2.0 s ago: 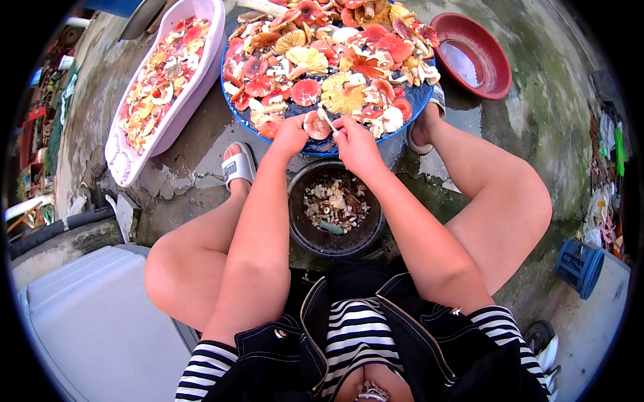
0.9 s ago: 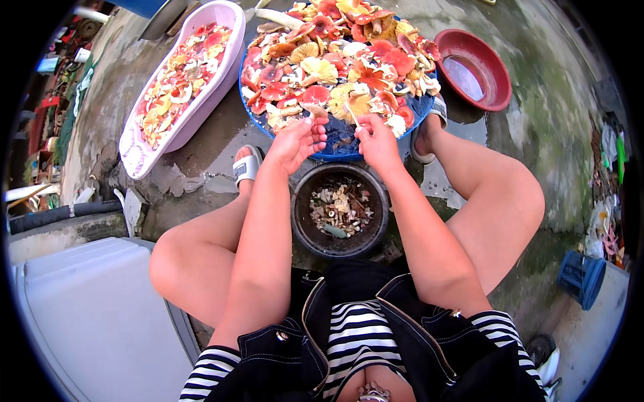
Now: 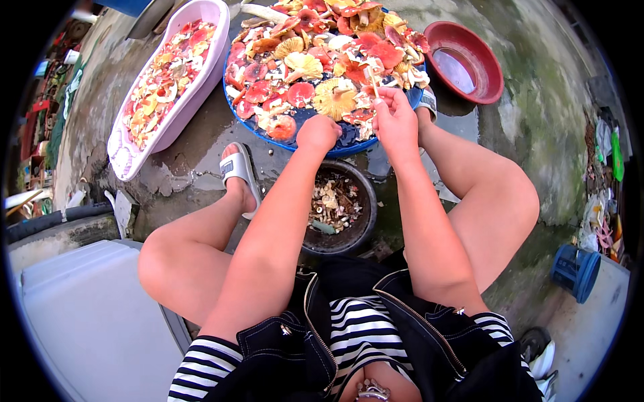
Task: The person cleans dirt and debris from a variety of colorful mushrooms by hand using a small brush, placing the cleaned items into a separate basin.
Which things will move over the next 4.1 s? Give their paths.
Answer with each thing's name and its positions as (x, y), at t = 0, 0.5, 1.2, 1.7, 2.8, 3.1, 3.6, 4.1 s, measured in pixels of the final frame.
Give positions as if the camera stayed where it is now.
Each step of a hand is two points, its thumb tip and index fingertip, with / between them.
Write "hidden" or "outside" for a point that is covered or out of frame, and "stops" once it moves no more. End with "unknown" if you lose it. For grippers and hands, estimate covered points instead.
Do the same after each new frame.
small cream toothbrush: (374, 85) (355, 99) (327, 125) (328, 124) (324, 131) (328, 123) (322, 121) (328, 112)
orange-red mushroom with white stem: (281, 127) (284, 124) (316, 128) (319, 127) (309, 128) (311, 124) (308, 118) (315, 120)
left hand: (340, 133)/(334, 131) (306, 138)/(305, 131) (318, 120)/(320, 121) (326, 126)/(324, 120) (305, 122)/(312, 118) (306, 132)/(313, 120) (308, 124)/(313, 117) (320, 124)/(322, 118)
right hand: (376, 101)/(375, 93) (357, 111)/(358, 103) (336, 139)/(337, 129) (334, 137)/(336, 131) (332, 143)/(334, 138) (333, 138)/(335, 133) (331, 134)/(334, 128) (329, 127)/(334, 118)

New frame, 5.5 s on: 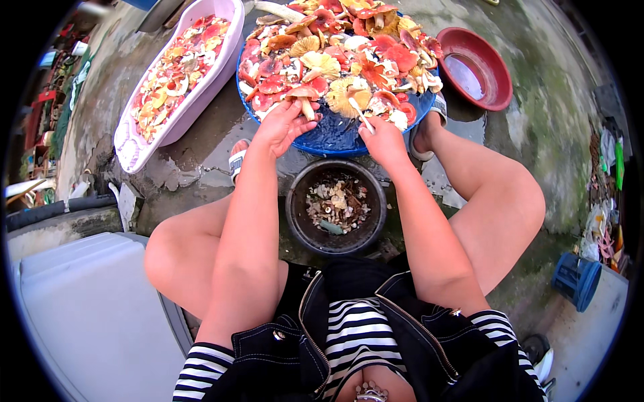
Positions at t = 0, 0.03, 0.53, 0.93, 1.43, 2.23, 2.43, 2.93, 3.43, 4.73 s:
small cream toothbrush: (361, 115) (362, 113) (338, 116) (345, 126) (335, 164) (351, 83) (362, 73) (391, 12) (386, 51) (438, 27)
orange-red mushroom with white stem: (303, 98) (301, 97) (315, 113) (312, 128) (140, 79) hidden hidden hidden hidden hidden
large yellow gilled mushroom: (348, 95) (348, 95) (348, 95) (348, 95) (348, 95) (343, 99) (347, 96) (364, 32) hidden (367, 54)
left hand: (301, 100)/(311, 97) (298, 99)/(309, 96) (316, 114)/(320, 109) (308, 130)/(317, 125) (170, 75)/(180, 71) (325, 137)/(329, 131) (327, 139)/(332, 135) (332, 142)/(337, 137) (334, 122)/(337, 118) (349, 97)/(347, 92)
right hand: (365, 130)/(364, 126) (364, 129)/(364, 125) (334, 128)/(343, 121) (336, 139)/(342, 141) (345, 181)/(349, 174) (356, 99)/(356, 80) (359, 85)/(364, 75) (380, 27)/(387, 18) (405, 70)/(404, 58) (446, 45)/(443, 46)

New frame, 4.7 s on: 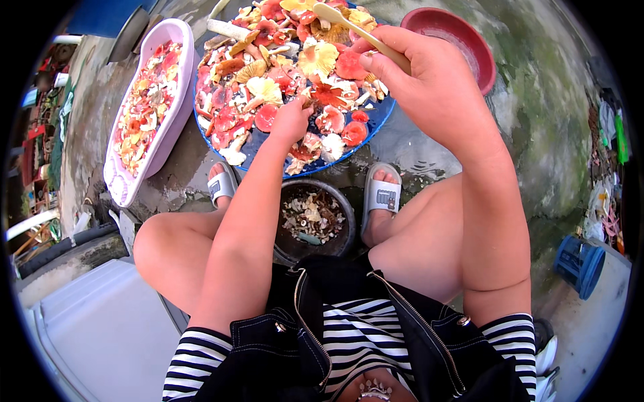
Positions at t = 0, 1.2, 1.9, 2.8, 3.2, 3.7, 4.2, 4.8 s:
small cream toothbrush: (362, 35) (337, 44) (279, 65) (297, 128) (301, 143) (285, 141) (294, 135) (295, 135)
ragged red and white mushroom: (305, 150) (305, 150) (305, 150) (296, 152) (274, 143) (268, 146) (266, 146) (263, 139)
brown leaf scrap: (307, 103) (250, 142) hidden hidden hidden hidden hidden hidden
left hand: (309, 109)/(308, 104) (259, 138)/(262, 141) (280, 144)/(278, 139) (297, 143)/(287, 139) (287, 139)/(287, 129) (283, 136)/(293, 129) (294, 148)/(294, 129) (283, 140)/(282, 122)
right hand: (373, 59)/(376, 57) (348, 64)/(352, 57) (296, 80)/(302, 71) (326, 136)/(321, 131) (308, 154)/(312, 147) (291, 154)/(295, 148) (299, 146)/(304, 139) (297, 149)/(302, 144)

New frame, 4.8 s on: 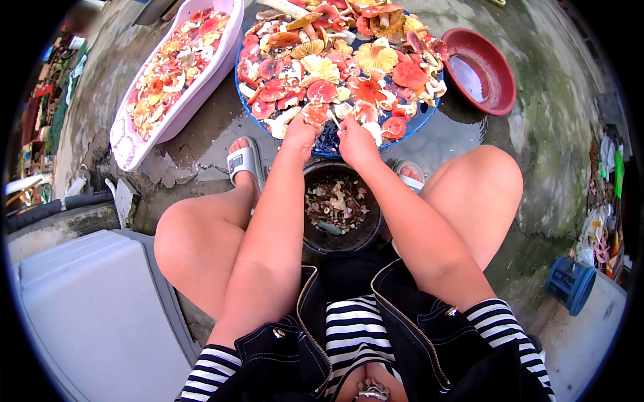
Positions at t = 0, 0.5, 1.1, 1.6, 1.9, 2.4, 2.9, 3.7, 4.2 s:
small cream toothbrush: (335, 120) (339, 121) (327, 117) (337, 121) (329, 120) (324, 124) (335, 129) (335, 111) (334, 95)
ragged red and white mushroom: (315, 114) (323, 117) (323, 118) (324, 118) (324, 117) (315, 118) (328, 124) (313, 99) (311, 94)
left hand: (321, 123)/(322, 106) (326, 129)/(331, 114) (324, 116)/(333, 114) (322, 121)/(326, 113) (328, 128)/(331, 119) (317, 119)/(311, 110) (315, 127)/(309, 115) (308, 108)/(319, 107) (311, 101)/(328, 99)
right hand: (336, 134)/(340, 130) (340, 130)/(346, 127) (336, 127)/(339, 124) (342, 129)/(345, 129) (335, 131)/(337, 130) (330, 136)/(333, 135) (343, 138)/(347, 135) (357, 105)/(361, 103) (335, 121)/(336, 103)

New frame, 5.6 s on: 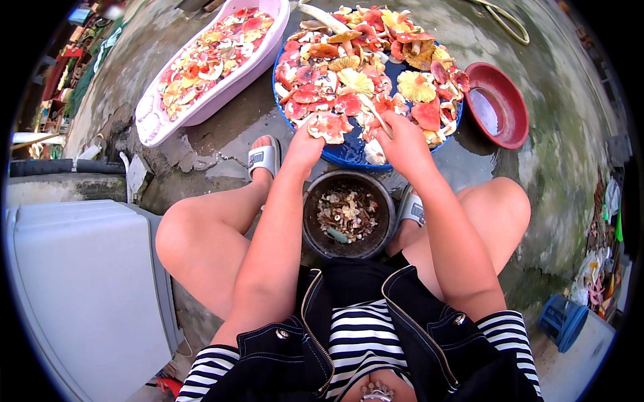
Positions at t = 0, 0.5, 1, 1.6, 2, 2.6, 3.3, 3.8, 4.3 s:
small cream toothbrush: (376, 115) (362, 110) (340, 164) (391, 137) (374, 153) (365, 140) (359, 143) (361, 147) (355, 134)
ragged red and white mushroom: (329, 127) (343, 143) (240, 72) hidden hidden hidden hidden hidden hidden
dusky pink mushroom with thin stem: hidden hidden hidden (376, 146) (355, 134) (352, 138) (345, 130) (344, 128) (339, 129)
left hand: (330, 131)/(336, 115) (346, 146)/(353, 135) (258, 68)/(260, 64) (387, 158)/(357, 139) (352, 134)/(332, 126) (349, 131)/(356, 134) (341, 121)/(348, 123) (341, 124)/(346, 119) (335, 127)/(342, 120)
right hand: (374, 135)/(377, 125) (360, 128)/(364, 126) (359, 177)/(360, 174) (397, 149)/(404, 145) (385, 161)/(384, 154) (371, 151)/(374, 149) (368, 155)/(370, 152) (373, 158)/(372, 154) (366, 150)/(369, 143)

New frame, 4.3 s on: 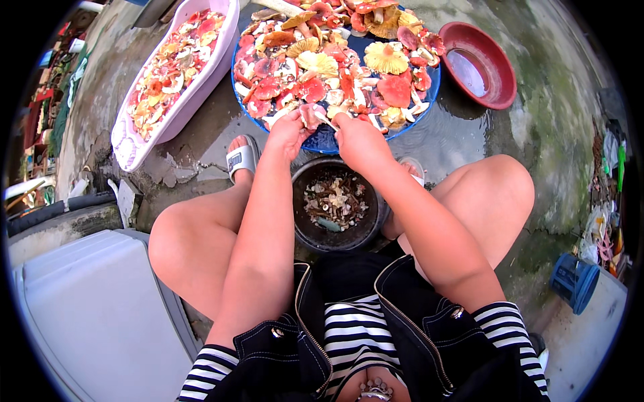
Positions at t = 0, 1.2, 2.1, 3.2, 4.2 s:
small cream toothbrush: (326, 121) (332, 117) (322, 126) (330, 115) (392, 88)
dusky pink mushroom with thin stem: (312, 116) (322, 119) (315, 120) (280, 115) (293, 110)
left hand: (307, 115)/(314, 105) (316, 119)/(323, 107) (310, 119)/(315, 107) (276, 112)/(279, 103) (289, 112)/(293, 106)
right hand: (341, 135)/(343, 127) (340, 129)/(343, 119) (335, 139)/(334, 121) (335, 131)/(338, 119) (392, 95)/(390, 84)

